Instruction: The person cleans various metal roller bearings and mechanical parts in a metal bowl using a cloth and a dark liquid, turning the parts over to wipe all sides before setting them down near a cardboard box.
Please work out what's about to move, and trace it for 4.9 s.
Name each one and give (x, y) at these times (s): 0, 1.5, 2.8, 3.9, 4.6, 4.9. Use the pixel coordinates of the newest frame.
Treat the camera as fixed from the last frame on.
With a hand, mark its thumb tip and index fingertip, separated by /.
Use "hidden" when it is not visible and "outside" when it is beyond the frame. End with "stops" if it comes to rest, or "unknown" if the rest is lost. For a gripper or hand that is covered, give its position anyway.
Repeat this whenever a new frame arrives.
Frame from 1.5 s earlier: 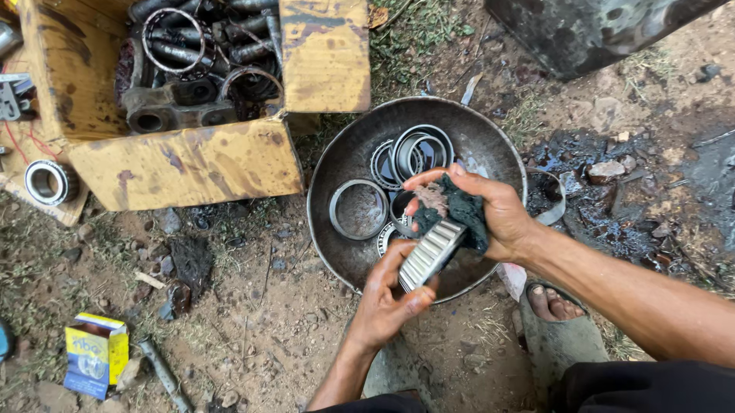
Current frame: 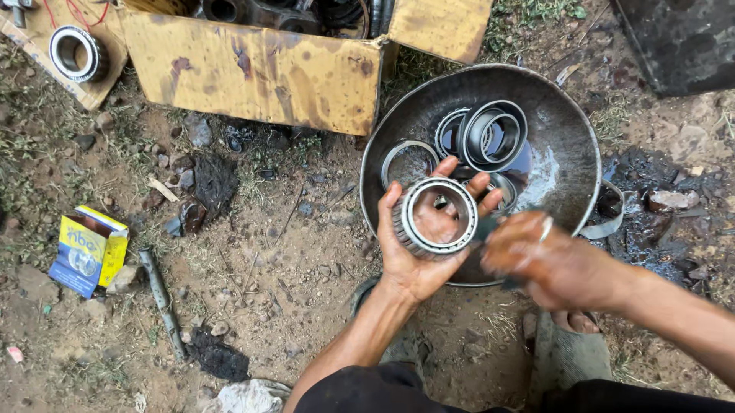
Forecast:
large tapered roller bearing: (436, 217) (477, 245) (488, 221) (497, 211) stops
dark green cloth: (496, 239) (564, 222) (634, 174) (581, 199) (602, 205) (607, 205)
left hand: (392, 184)/(455, 165) (420, 192)/(505, 170) (436, 180)/(509, 152) (446, 174)/(501, 144) (434, 175)/(502, 141) (435, 174)/(502, 140)
right hand: (512, 272)/(493, 262) (534, 204)/(527, 184) (585, 182)/(568, 169) (514, 164)/(582, 221) (534, 163)/(601, 223) (540, 161)/(604, 219)

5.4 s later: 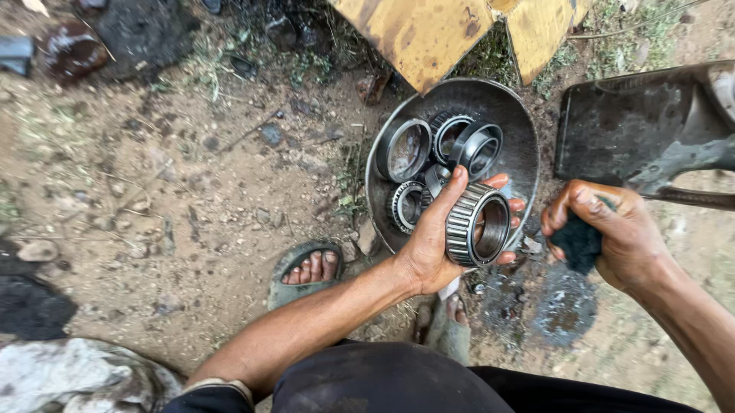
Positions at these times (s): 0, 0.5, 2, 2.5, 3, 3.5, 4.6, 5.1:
large tapered roller bearing: (478, 225) (471, 224) (497, 244) (541, 262) (486, 262) (529, 238) (485, 237) (508, 222)
dark green cloth: (580, 235) (498, 213) (498, 213) (498, 213) (498, 213) (498, 213) (498, 213) (485, 221)
left hand: (458, 172)/(506, 182) (473, 183)/(461, 183) (452, 179)/(496, 177) (450, 180)/(490, 179) (464, 176)/(501, 179) (455, 193)/(491, 199) (451, 197)/(478, 235) (440, 177)/(512, 206)
right hand: (582, 194)/(566, 222) (504, 237)/(511, 189) (550, 220)/(513, 205) (564, 214)/(531, 207) (519, 223)/(514, 200) (556, 248)/(571, 221) (471, 240)/(486, 200) (459, 235)/(469, 209)

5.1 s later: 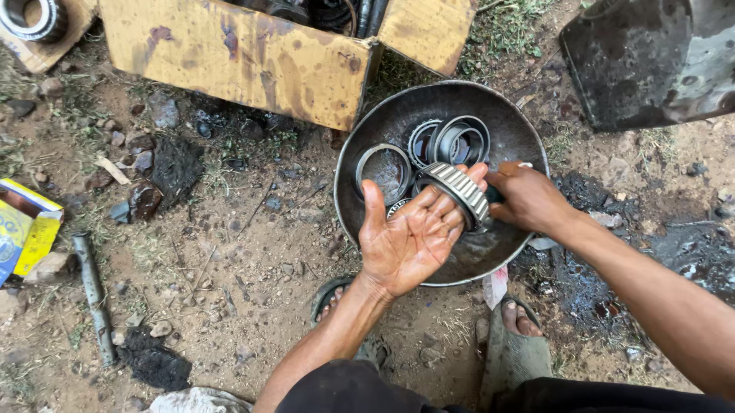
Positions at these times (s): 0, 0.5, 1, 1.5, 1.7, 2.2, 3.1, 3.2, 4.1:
large tapered roller bearing: (455, 193) (427, 171) (440, 169) (448, 164) (455, 168) (444, 168) (470, 188) (473, 186) (479, 223)
dark green cloth: (494, 193) (464, 205) (416, 232) (403, 253) (406, 229) (351, 258) (346, 216) (357, 222) (340, 221)
left hand: (358, 184)/(466, 174) (362, 171)/(447, 154) (364, 170)/(451, 152) (372, 167)/(452, 145) (393, 170)/(474, 161) (378, 167)/(462, 152) (413, 173)/(492, 166) (417, 171)/(496, 166) (452, 187)/(483, 180)
right hand: (494, 214)/(495, 184) (496, 218)/(480, 173) (480, 240)/(452, 235) (417, 264)/(435, 242) (431, 233)/(463, 174) (450, 212)/(455, 197) (479, 154)/(500, 190) (486, 162)/(508, 202) (463, 200)/(454, 171)

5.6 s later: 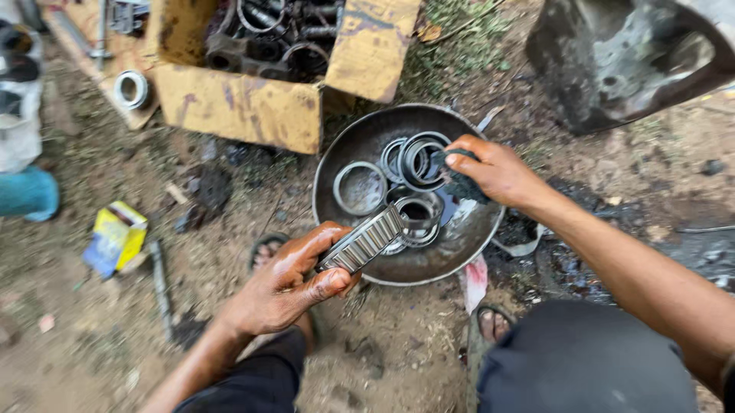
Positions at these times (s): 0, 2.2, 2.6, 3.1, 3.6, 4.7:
large tapered roller bearing: (365, 241) (137, 58) (120, 59) (87, 60) stops
dark green cloth: (462, 174) hidden (437, 174) (437, 174) (444, 189) (443, 217)
tapered roller bearing: (396, 161) (396, 161) (396, 161) (396, 161) (390, 148) (386, 149)
left hand: (347, 275)/(357, 238) (155, 78)/(141, 64) (52, 42)/(55, 22) (338, 173)/(349, 170) (362, 178)/(371, 170) (389, 116)/(390, 145)
right hand: (445, 163)/(443, 160) (420, 160)/(423, 130) (442, 211)/(440, 180) (456, 215)/(444, 168) (446, 219)/(435, 177) (443, 238)/(466, 227)

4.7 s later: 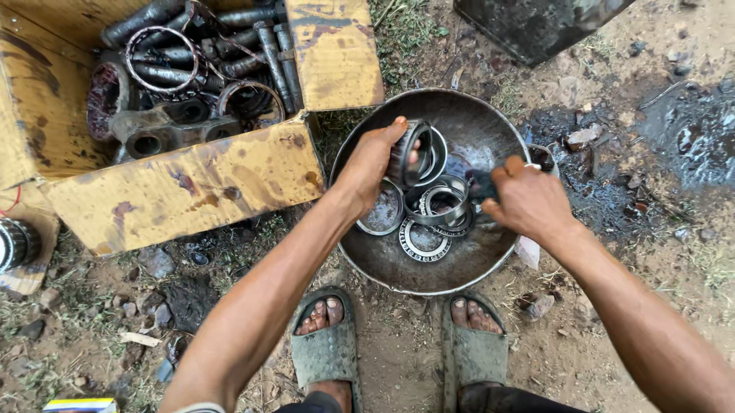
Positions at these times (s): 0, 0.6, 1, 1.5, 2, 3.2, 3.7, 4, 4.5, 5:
dark green cloth: (482, 186) (492, 175) (481, 179) (501, 176) (528, 164) (487, 161) (506, 189) (495, 186) hidden hidden
tapered roller bearing: (409, 153) (462, 211) (461, 200) (472, 191) (459, 173) (467, 155) (450, 172) (461, 162) (476, 155) (471, 159)
left hand: (403, 120)/(416, 146) (466, 169)/(458, 188) (450, 173)/(448, 194) (447, 169)/(448, 194) (429, 144)/(476, 159) (420, 124)/(475, 125) (448, 141)/(471, 161) (445, 125)/(470, 157) (445, 98)/(476, 150) (430, 104)/(471, 155)
right hand: (492, 204)/(504, 184) (478, 165)/(496, 157) (476, 163)/(476, 157) (485, 167)/(478, 167) (506, 154)/(513, 127) (467, 90)/(489, 146) (499, 145)/(495, 160) (484, 193)/(491, 163) (477, 168)/(492, 115) (441, 196)/(496, 107)

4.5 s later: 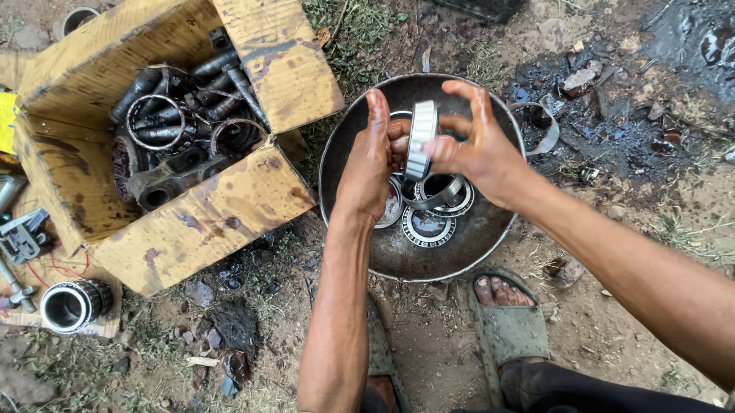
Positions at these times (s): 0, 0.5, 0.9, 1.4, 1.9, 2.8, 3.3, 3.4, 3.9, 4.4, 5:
tapered roller bearing: (421, 140) (420, 146) (420, 150) (420, 150) (388, 151) (348, 168) (373, 167) (377, 160) (379, 162) (361, 149) (354, 160)
nested steel bearing rings: (400, 128) (400, 128) (400, 128) (400, 128) (400, 128) (410, 141) (475, 92) (450, 48) (236, 90) (239, 75) (239, 75)
left hand: (370, 95)/(434, 132) (363, 103)/(433, 137) (366, 107)/(434, 140) (373, 110)/(435, 141) (349, 112)/(409, 141) (312, 140)/(361, 156) (356, 135)/(385, 171) (365, 135)/(392, 170) (372, 135)/(394, 171) (362, 134)/(388, 156) (348, 143)/(369, 163)
right hand: (429, 153)/(447, 89) (414, 185)/(438, 84) (414, 189)/(431, 93) (417, 178)/(447, 83) (427, 180)/(420, 106) (425, 152)/(403, 130) (472, 114)/(451, 53) (441, 89)/(414, 19) (220, 112)/(157, 76) (375, 133)/(364, 103) (464, 186)/(461, 172)

